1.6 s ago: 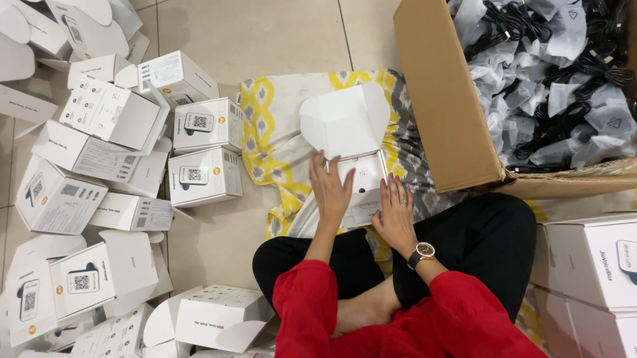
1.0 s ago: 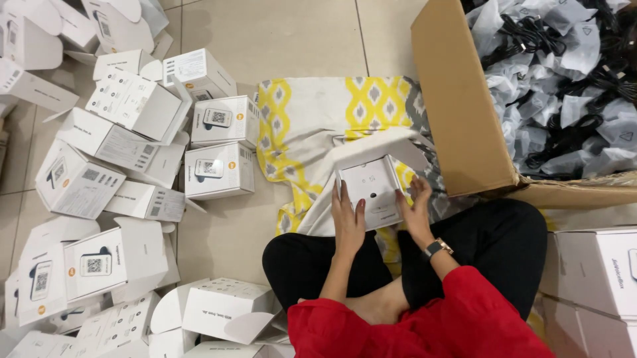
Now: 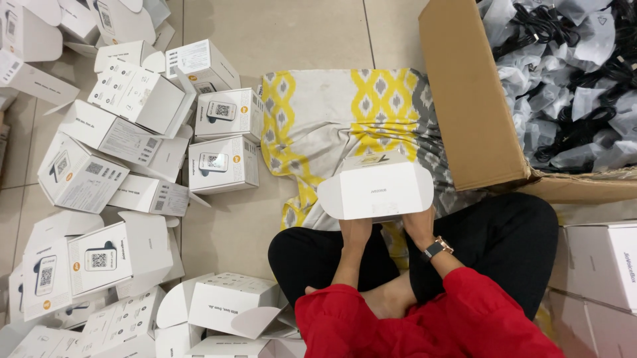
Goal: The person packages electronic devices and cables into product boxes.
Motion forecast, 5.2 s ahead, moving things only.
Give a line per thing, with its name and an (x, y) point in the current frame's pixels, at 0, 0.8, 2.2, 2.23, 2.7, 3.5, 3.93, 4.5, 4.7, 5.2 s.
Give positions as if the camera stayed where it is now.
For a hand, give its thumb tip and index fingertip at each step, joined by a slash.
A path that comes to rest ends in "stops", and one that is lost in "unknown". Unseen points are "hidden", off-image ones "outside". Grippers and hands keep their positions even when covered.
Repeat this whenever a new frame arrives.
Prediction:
white product box with QR device picture: (378, 187) (382, 185) (372, 188) (373, 188) (369, 164) (372, 180) (372, 185) (370, 186) (370, 187) (495, 216)
left hand: (365, 204)/(363, 194) (374, 195)/(347, 177) (361, 217)/(333, 198) (362, 217)/(334, 198) (379, 212)/(354, 194) (352, 207)/(355, 204) (352, 214)/(354, 209) (348, 218)/(352, 210) (348, 219)/(353, 209) (426, 258)/(416, 212)
right hand: (404, 202)/(405, 195) (397, 181)/(402, 157) (397, 223)/(412, 194) (397, 221)/(409, 193) (391, 209)/(407, 180) (402, 196)/(395, 203) (398, 200)/(401, 203) (395, 203)/(394, 206) (396, 204)/(394, 199) (515, 268)/(525, 231)

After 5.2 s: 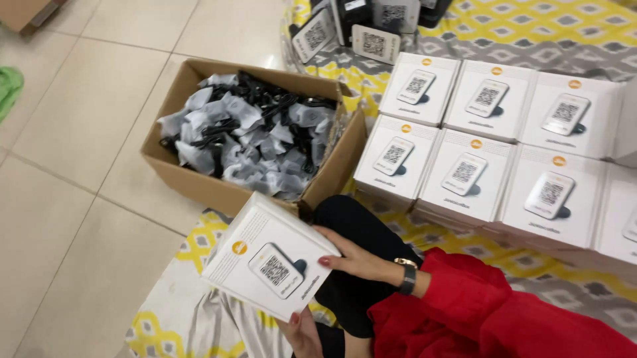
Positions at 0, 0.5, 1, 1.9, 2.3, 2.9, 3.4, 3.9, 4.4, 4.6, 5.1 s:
white product box with QR device picture: (272, 259) (608, 184) outside outside hidden hidden hidden hidden hidden hidden hidden
left hand: (295, 314)/(271, 289) (537, 228)/(518, 199) (537, 232)/(521, 204) (462, 248)/(452, 227) outside outside outside outside outside outside outside
right hand: (322, 261)/(313, 230) outside (548, 221)/(603, 161) (556, 229)/(590, 168) (311, 313)/(296, 292) outside/(341, 347) outside outside/(322, 338) (350, 356)/(358, 327) outside/(346, 336) (272, 287)/(272, 295)

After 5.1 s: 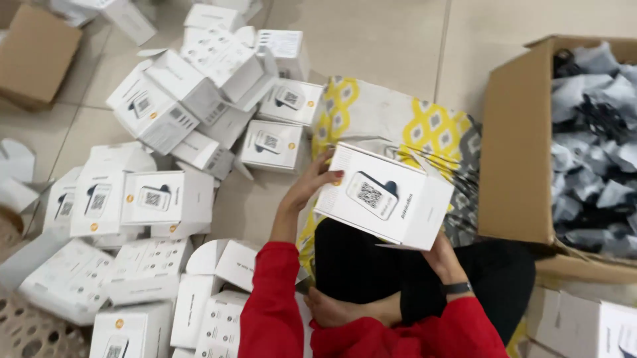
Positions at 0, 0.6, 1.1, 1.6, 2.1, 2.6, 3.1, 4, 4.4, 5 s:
white product box with QR device picture: (376, 196) (428, 204) (431, 207) (436, 210) (420, 209) (414, 207) stops
left hand: (340, 176)/(335, 152) (416, 264)/(432, 226) (403, 216)/(413, 206) (448, 132)/(446, 125) (417, 217)/(419, 187) (409, 229)/(409, 228) (405, 229)/(408, 223) (566, 240)/(566, 223) (565, 240)/(568, 224) (568, 241)/(572, 227)
right hand: (429, 224)/(415, 221) (430, 244)/(418, 235) (400, 236)/(419, 216) (392, 240)/(413, 217) (394, 248)/(402, 227) (401, 260)/(411, 237) (401, 259)/(412, 237) (580, 198)/(585, 203) (580, 201)/(592, 213) (586, 205)/(590, 203)

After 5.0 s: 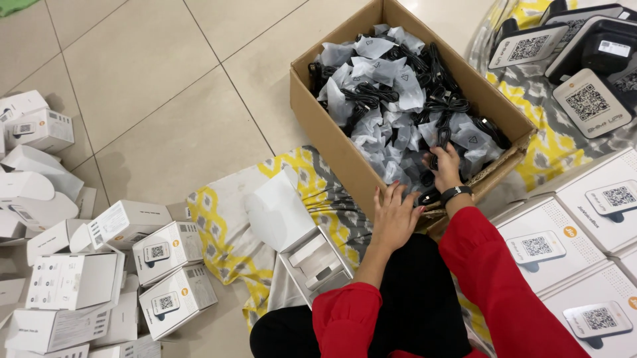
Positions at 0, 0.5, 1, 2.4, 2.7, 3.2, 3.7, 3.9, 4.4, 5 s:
coiled black cable: (440, 144) (438, 140) (359, 238) (325, 248) stops
power adapter in translucent plastic sleeve: hidden hidden (317, 258) (313, 266) (317, 266) (310, 278) (315, 290) (289, 295) (326, 262) (321, 255)
left hand: (422, 207)/(416, 192) (420, 209)/(414, 196) (338, 258)/(327, 237) (320, 289)/(317, 284) (302, 291)/(311, 297) (302, 307)/(290, 301) (316, 308)/(293, 284) (298, 300)/(275, 287) (328, 271)/(318, 258) (321, 264)/(310, 246)
right hand: (433, 149)/(434, 145) (431, 145)/(427, 133) (350, 271)/(343, 268) (310, 283)/(302, 280) (312, 275)/(306, 271) (312, 289)/(306, 279) (320, 306)/(318, 299) (320, 277)/(322, 260) (332, 283)/(335, 249) (332, 285)/(337, 251)

